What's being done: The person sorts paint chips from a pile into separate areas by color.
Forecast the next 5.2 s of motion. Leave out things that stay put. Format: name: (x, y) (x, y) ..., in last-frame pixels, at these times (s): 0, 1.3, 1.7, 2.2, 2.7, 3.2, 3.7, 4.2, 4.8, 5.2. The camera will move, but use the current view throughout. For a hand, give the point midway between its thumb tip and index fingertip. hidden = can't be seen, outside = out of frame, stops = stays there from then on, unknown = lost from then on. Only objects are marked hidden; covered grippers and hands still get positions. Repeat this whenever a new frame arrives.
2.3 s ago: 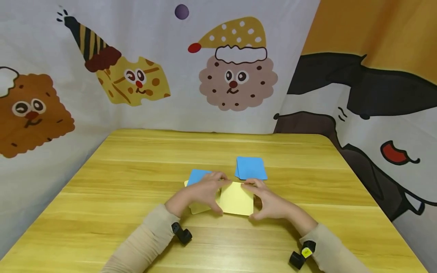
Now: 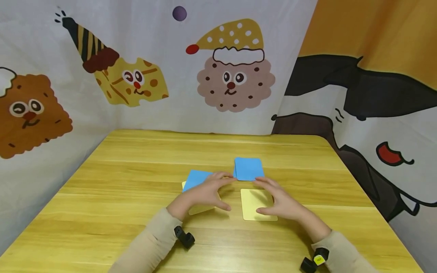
blue paint chip: (197, 180) (200, 185) (200, 186) (199, 187) (200, 188) (206, 183) (222, 177) (239, 173) (247, 171) (249, 171)
left hand: (236, 195) (197, 185) (197, 184) (197, 186) (198, 187) (204, 183) (219, 177) (236, 172) (243, 170) (245, 170)
right hand: (256, 197) (213, 187) (210, 187) (207, 188) (208, 189) (216, 183) (232, 178) (249, 174) (256, 172) (257, 171)

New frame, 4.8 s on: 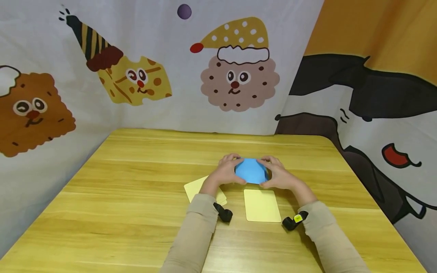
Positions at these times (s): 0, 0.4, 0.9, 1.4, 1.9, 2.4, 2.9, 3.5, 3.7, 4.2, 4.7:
yellow paint chip: (199, 190) (199, 190) (199, 190) (199, 190) (199, 190) (199, 190) (199, 190) (205, 197) stops
left hand: (247, 170) (248, 170) (249, 171) (248, 166) (237, 163) (222, 169) (209, 181) (199, 193) (198, 194) stops
right hand: (259, 172) (261, 172) (261, 172) (259, 171) (250, 174) (238, 179) (223, 185) (214, 189) (213, 190) stops

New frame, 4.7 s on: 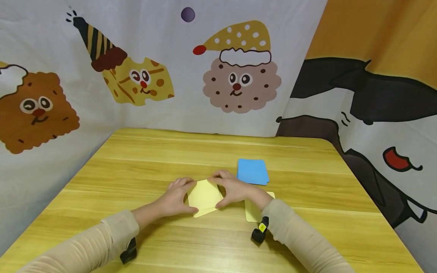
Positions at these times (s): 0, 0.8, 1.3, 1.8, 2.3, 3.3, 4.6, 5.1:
yellow paint chip: (204, 195) (208, 191) (225, 187) (243, 190) (258, 196) (262, 204) (259, 209) (259, 209)
left hand: (198, 198) (203, 192) (220, 188) (237, 192) (253, 198) (257, 206) (234, 198) (210, 197)
right hand: (212, 193) (217, 190) (234, 189) (252, 192) (267, 200) (270, 206) (254, 200) (234, 196)

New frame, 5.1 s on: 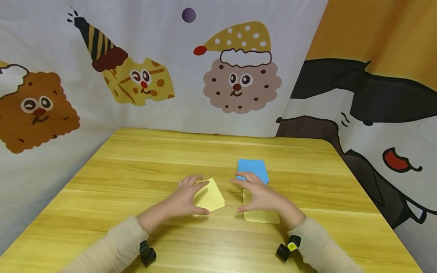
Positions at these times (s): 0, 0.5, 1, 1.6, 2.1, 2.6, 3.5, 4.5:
yellow paint chip: (208, 195) (208, 195) (206, 196) (204, 199) (207, 196) (222, 192) (251, 199) (261, 206)
left hand: (210, 198) (199, 201) (198, 201) (196, 202) (199, 199) (214, 194) (244, 201) (253, 207)
right hand: (234, 196) (218, 196) (214, 197) (212, 198) (215, 197) (230, 193) (260, 202) (269, 207)

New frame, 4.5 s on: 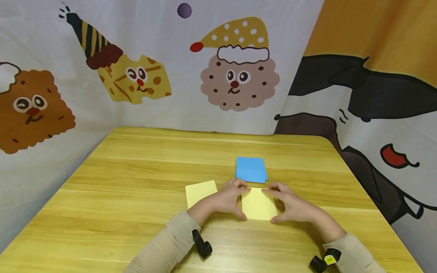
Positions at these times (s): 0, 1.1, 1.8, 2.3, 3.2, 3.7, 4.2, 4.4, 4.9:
yellow paint chip: (201, 194) (201, 194) (201, 194) (204, 202) (203, 204) (206, 201) (217, 197) (223, 195) (238, 195)
left hand: (251, 205) (229, 197) (201, 198) (196, 201) (197, 202) (200, 201) (212, 195) (217, 194) (232, 193)
right hand: (267, 205) (254, 200) (224, 197) (215, 198) (212, 199) (215, 197) (227, 194) (233, 193) (248, 195)

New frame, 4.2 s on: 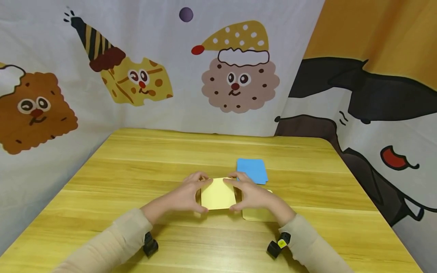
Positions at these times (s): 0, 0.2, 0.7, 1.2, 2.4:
yellow paint chip: (218, 194) (223, 193) (238, 193) (252, 199) (258, 205)
left hand: (212, 196) (218, 194) (232, 194) (246, 199) (252, 207)
right hand: (227, 195) (233, 194) (248, 196) (261, 201) (267, 207)

